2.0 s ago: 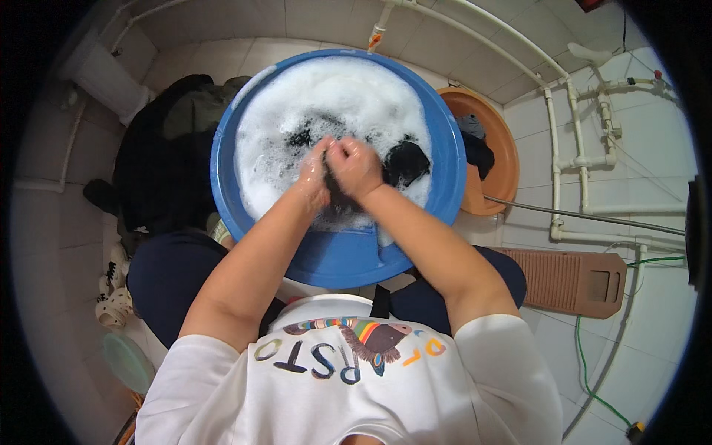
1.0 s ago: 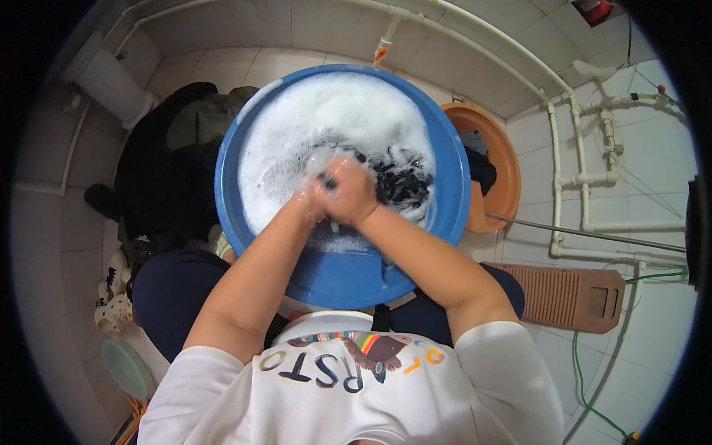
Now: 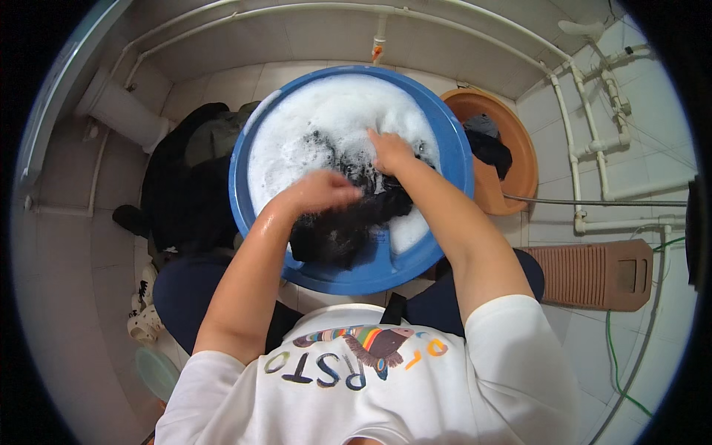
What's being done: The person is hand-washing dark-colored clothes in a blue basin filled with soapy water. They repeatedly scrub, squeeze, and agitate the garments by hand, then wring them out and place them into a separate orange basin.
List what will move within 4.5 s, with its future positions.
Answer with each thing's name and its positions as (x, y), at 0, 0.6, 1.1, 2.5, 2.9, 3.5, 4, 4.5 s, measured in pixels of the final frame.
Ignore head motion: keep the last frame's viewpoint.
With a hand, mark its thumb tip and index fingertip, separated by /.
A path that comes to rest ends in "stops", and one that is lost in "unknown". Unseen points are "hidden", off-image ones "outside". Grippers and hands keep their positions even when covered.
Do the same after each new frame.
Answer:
black garment with white drawstring: (347, 211) (339, 210) (352, 205) (351, 189) (352, 201) (350, 201) (346, 191) (355, 190)
left hand: (354, 195)/(343, 192) (294, 186)/(289, 172) (332, 180)/(317, 176) (327, 153)/(334, 138) (314, 144)/(330, 144) (312, 143)/(330, 144) (317, 163)/(305, 154) (347, 178)/(338, 163)
right hand: (371, 158)/(371, 141) (369, 150)/(368, 128) (379, 166)/(382, 148) (353, 153)/(359, 148) (324, 153)/(330, 154) (332, 146)/(341, 153) (403, 155)/(408, 143) (385, 157)/(386, 148)

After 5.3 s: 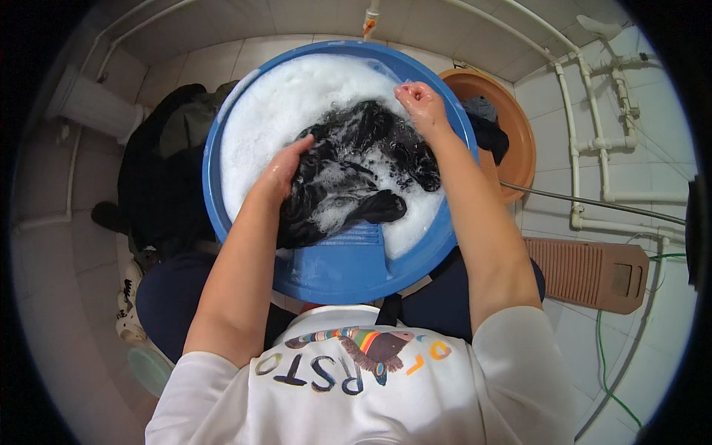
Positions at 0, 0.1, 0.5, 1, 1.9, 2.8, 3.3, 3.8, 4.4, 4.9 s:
black garment with white drawstring: (347, 169) (349, 172) (336, 168) (339, 171) (345, 189) (335, 174) (339, 180) (345, 179) (337, 188) (338, 186)
left hand: (314, 135)/(327, 146) (326, 142)/(332, 150) (271, 115)/(306, 114) (307, 135)/(319, 139) (319, 138)/(331, 139) (298, 128)/(307, 129) (304, 140)/(320, 142) (320, 133)/(336, 139) (299, 132)/(317, 135) (315, 150)/(334, 147)
right hand: (384, 103)/(396, 104) (382, 129)/(387, 107) (403, 140)/(401, 132) (375, 140)/(384, 127) (331, 138)/(339, 138) (378, 136)/(389, 127) (305, 180)/(309, 155) (357, 125)/(366, 116) (314, 175)/(307, 148) (301, 168)/(310, 162)

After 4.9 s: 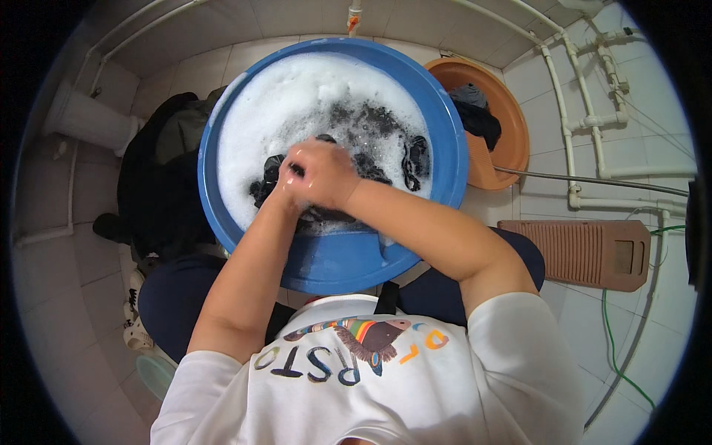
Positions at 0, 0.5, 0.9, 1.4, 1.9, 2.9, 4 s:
black garment with white drawstring: (330, 178) (329, 168) (335, 174) (347, 169) (333, 167) (344, 175) (326, 176)
left hand: (307, 145)/(325, 141) (299, 133)/(291, 125) (294, 127)/(315, 130) (308, 140)/(320, 139) (300, 135)/(291, 135) (327, 124)/(340, 125) (289, 122)/(308, 124)
right hand: (293, 162)/(303, 156) (361, 142)/(380, 126) (297, 169)/(294, 148) (287, 167)/(293, 166) (363, 132)/(383, 127) (335, 118)/(347, 120) (306, 153)/(306, 134)

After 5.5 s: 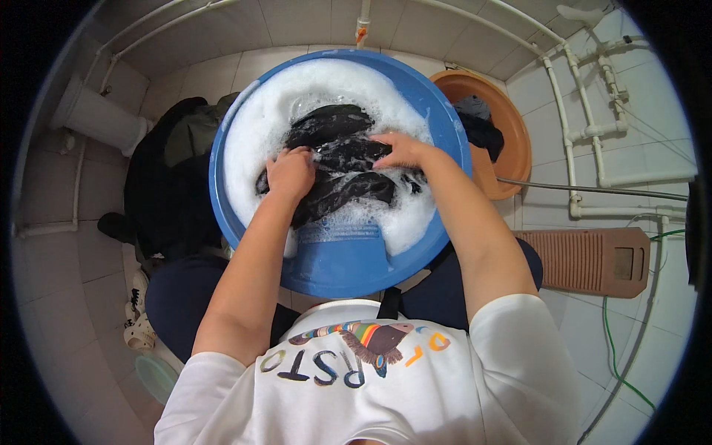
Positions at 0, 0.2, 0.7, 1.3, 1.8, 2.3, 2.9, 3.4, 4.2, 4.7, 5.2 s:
black garment with white drawstring: (339, 161) (342, 152) (347, 170) (354, 180) (351, 157) (344, 179) (352, 174) (331, 129) (346, 157) (347, 175) (347, 156)
left hand: (313, 167)/(309, 156) (352, 171)/(340, 153) (305, 131)/(326, 129) (314, 145)/(329, 140) (299, 120)/(310, 124) (348, 148)/(338, 130) (317, 160)/(294, 153) (225, 126)/(223, 121) (310, 117)/(307, 112) (316, 155)/(309, 143) (304, 113)/(331, 116)
right hand: (378, 162)/(369, 141) (376, 154)/(366, 135) (374, 147)/(373, 135) (311, 153)/(322, 157) (385, 109)/(400, 111) (353, 178)/(350, 166) (394, 160)/(403, 122) (401, 90)/(386, 79) (377, 115)/(387, 97) (373, 140)/(388, 135) (296, 183)/(295, 159)

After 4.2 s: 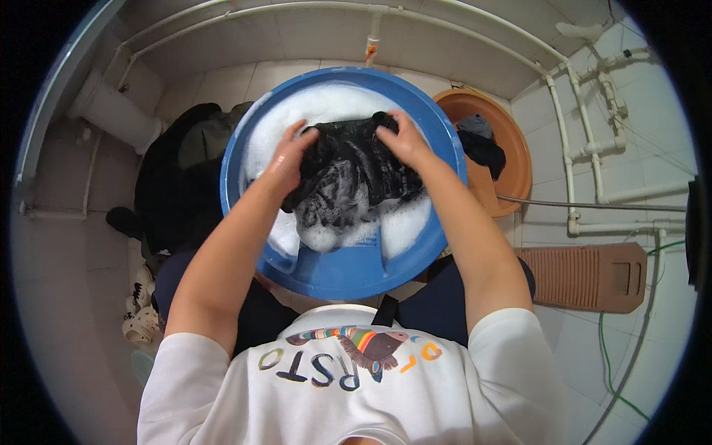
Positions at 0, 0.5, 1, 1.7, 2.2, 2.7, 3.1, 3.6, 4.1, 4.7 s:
black garment with white drawstring: (348, 169) (350, 186) (348, 168) (339, 185) (350, 150) (347, 150) (347, 157) (348, 140) (347, 151) (345, 165)
left hand: (316, 130)/(314, 125) (321, 166)/(315, 154) (311, 126)/(335, 130) (324, 121)/(336, 127) (336, 216)/(333, 166) (297, 160)/(298, 154) (296, 155)/(296, 142) (310, 185)/(307, 174) (299, 167)/(297, 161) (294, 148)/(293, 147)
right hand: (379, 131)/(390, 114) (376, 154)/(391, 150) (300, 191)/(300, 169) (342, 126)/(353, 116) (368, 194)/(367, 163) (393, 150)/(391, 133) (392, 146)/(396, 137) (383, 177)/(369, 156) (390, 157)/(381, 144) (400, 146)/(394, 134)

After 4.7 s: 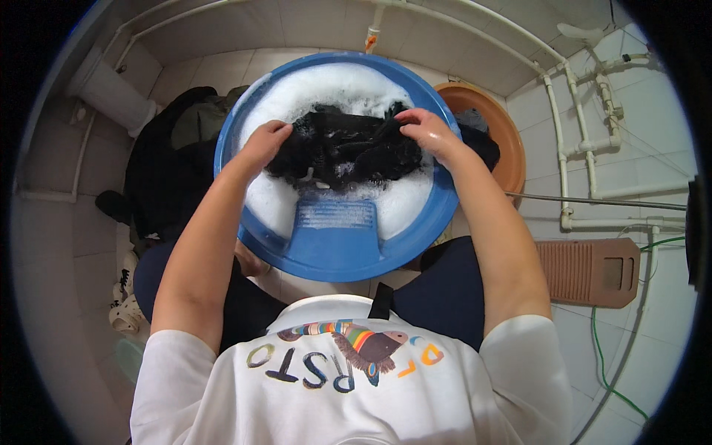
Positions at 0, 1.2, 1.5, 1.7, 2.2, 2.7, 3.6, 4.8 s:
black garment with white drawstring: (345, 147) (350, 152) (340, 161) (354, 163) (351, 157) (342, 155) (354, 155) (357, 156)
left hand: (295, 127)/(292, 128) (313, 140)/(332, 146) (315, 138)/(334, 146) (330, 128)/(348, 138) (316, 157)/(315, 131) (317, 121)/(332, 129) (332, 122)/(325, 119) (317, 139)/(334, 142)
right hand: (401, 131)/(395, 120) (322, 147)/(329, 136) (313, 163)/(314, 156) (371, 132)/(379, 125) (375, 148)/(394, 158) (341, 134)/(349, 121) (394, 127)/(410, 120) (305, 158)/(314, 160)

